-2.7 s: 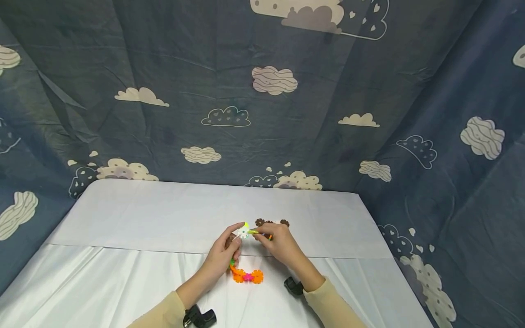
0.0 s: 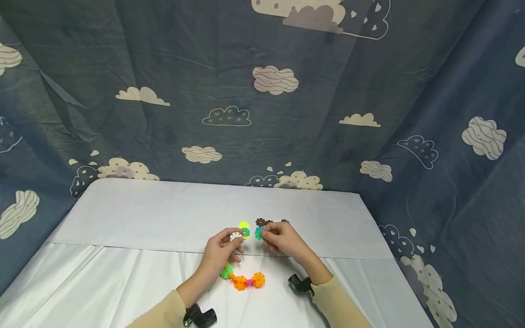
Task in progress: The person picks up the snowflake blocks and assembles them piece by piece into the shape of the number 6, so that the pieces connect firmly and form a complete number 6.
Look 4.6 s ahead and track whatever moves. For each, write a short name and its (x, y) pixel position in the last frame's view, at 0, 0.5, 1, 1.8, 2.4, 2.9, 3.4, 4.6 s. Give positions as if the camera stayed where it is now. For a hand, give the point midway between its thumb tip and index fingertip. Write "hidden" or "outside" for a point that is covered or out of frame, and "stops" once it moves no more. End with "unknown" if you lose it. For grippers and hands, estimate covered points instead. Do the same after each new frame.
multicolored snowflake block chain: (228, 272) (227, 272) (227, 272) (229, 272) (234, 277) (235, 278) (241, 276) (242, 284)
yellow snowflake block: (244, 238) (245, 238) (244, 238) (239, 233) hidden hidden (231, 241) hidden
green snowflake block: (259, 234) (254, 237) (251, 236) (246, 231) (239, 234) (238, 234) (236, 233) (242, 236)
orange snowflake block: hidden hidden hidden (273, 234) (273, 234) (274, 234) (264, 233) (252, 236)
right hand: (268, 236) (263, 239) (260, 239) (282, 220) (278, 234) (280, 234) (273, 233) (261, 236)

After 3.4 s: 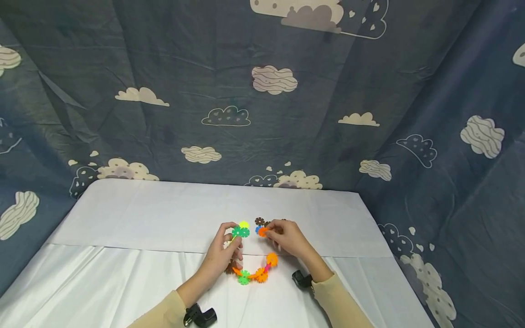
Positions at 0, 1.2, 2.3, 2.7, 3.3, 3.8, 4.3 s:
orange snowflake block: (263, 232) (251, 235) (239, 229) (237, 231) (239, 232) (240, 233) (243, 235)
brown snowflake block: (285, 222) (285, 222) (285, 222) (285, 222) (285, 221) (266, 224) (254, 234)
right hand: (272, 233) (260, 236) (281, 218) (290, 222) (293, 224) (276, 228) (266, 238)

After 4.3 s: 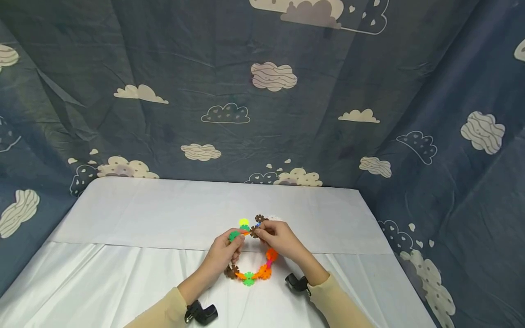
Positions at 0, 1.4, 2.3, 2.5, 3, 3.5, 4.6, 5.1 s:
green snowflake block: (233, 236) (234, 239) (235, 241) (233, 240) (228, 238) (229, 239) (226, 244) (225, 244)
brown snowflake block: (254, 231) (251, 235) (250, 234) (248, 232) (243, 228) (244, 229) (238, 235) (238, 234)
blue snowflake block: (261, 227) (261, 227) (264, 227) (265, 224) (257, 228) (252, 230) (246, 233) (247, 232)
right hand: (266, 235) (279, 218) (272, 228) (274, 225) (268, 229) (264, 233) (276, 218) (286, 226)

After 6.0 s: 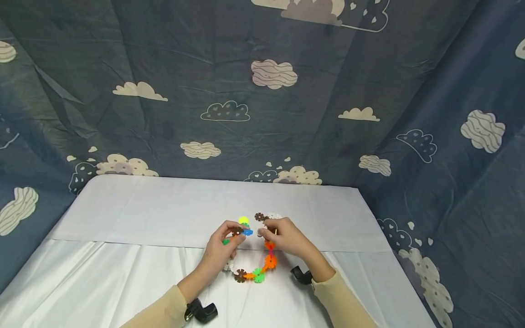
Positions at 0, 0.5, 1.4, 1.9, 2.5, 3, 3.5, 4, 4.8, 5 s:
brown snowflake block: (237, 231) (237, 233) (231, 236) (229, 237) (227, 237) stops
blue snowflake block: (248, 232) (247, 233) (245, 231) (238, 232) (236, 231) (235, 229) stops
white snowflake block: (262, 231) (255, 233) (253, 230) (248, 232) (245, 229) (244, 226) (245, 227) (244, 226) stops
yellow snowflake block: (279, 230) (279, 230) (279, 230) (280, 227) (277, 225) (257, 229) (253, 231) (252, 230) (249, 228) (249, 227)
right hand: (269, 234) (265, 236) (281, 214) (287, 228) (285, 226) (268, 231) (262, 234) (262, 232) (261, 225) (267, 220)

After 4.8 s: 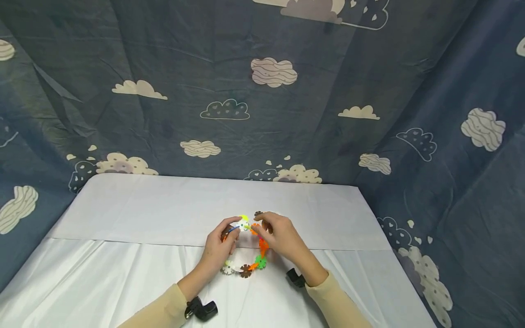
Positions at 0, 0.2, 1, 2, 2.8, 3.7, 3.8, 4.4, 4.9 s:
multicolored snowflake block chain: (251, 268) (251, 266) (250, 269) (250, 271) (259, 275) (257, 280) (257, 280) (257, 277) (256, 281)
white snowflake block: (243, 225) (241, 224) (238, 221) (241, 224) (238, 228) (238, 230) stops
left hand: (249, 223) (248, 221) (245, 220) (247, 221) (250, 226) (253, 230) (253, 230) (250, 229) (254, 235)
right hand: (261, 223) (266, 219) (265, 229) (263, 234) (263, 234) (264, 237) stops

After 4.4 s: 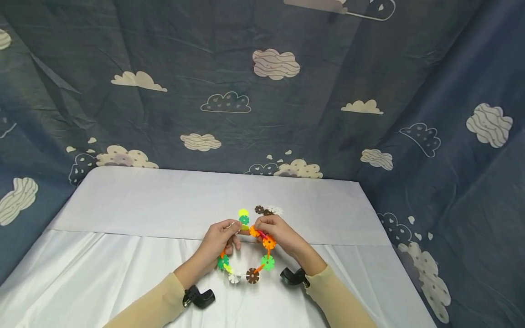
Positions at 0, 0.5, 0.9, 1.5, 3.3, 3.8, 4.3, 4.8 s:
multicolored snowflake block chain: (257, 272) (256, 276) (258, 276) (249, 259) (249, 274) (250, 272) (236, 272) (236, 272)
yellow snowflake block: (228, 269) (227, 271) (229, 273) (224, 245) (220, 267) (222, 267) (211, 258) (213, 256)
green snowflake block: (223, 262) (222, 263) (222, 266) (221, 237) (215, 260) (217, 258) (209, 248) (211, 246)
orange snowflake block: (223, 253) (223, 256) (222, 258) (223, 227) hidden (218, 247) (215, 237) (217, 236)
brown snowflake block: hidden hidden hidden (226, 217) hidden (220, 236) hidden hidden
blue snowflake block: hidden hidden hidden (233, 216) hidden (225, 230) (227, 227) (229, 225)
white snowflake block: (235, 224) (235, 227) (235, 230) (241, 214) (218, 223) (232, 226) (236, 225) (237, 223)
left hand: (251, 224) (255, 230) (255, 233) (239, 207) (239, 221) (245, 219) (248, 218) (245, 215)
right hand: (263, 231) (262, 234) (260, 236) (263, 223) (259, 234) (256, 227) (251, 228) (256, 227)

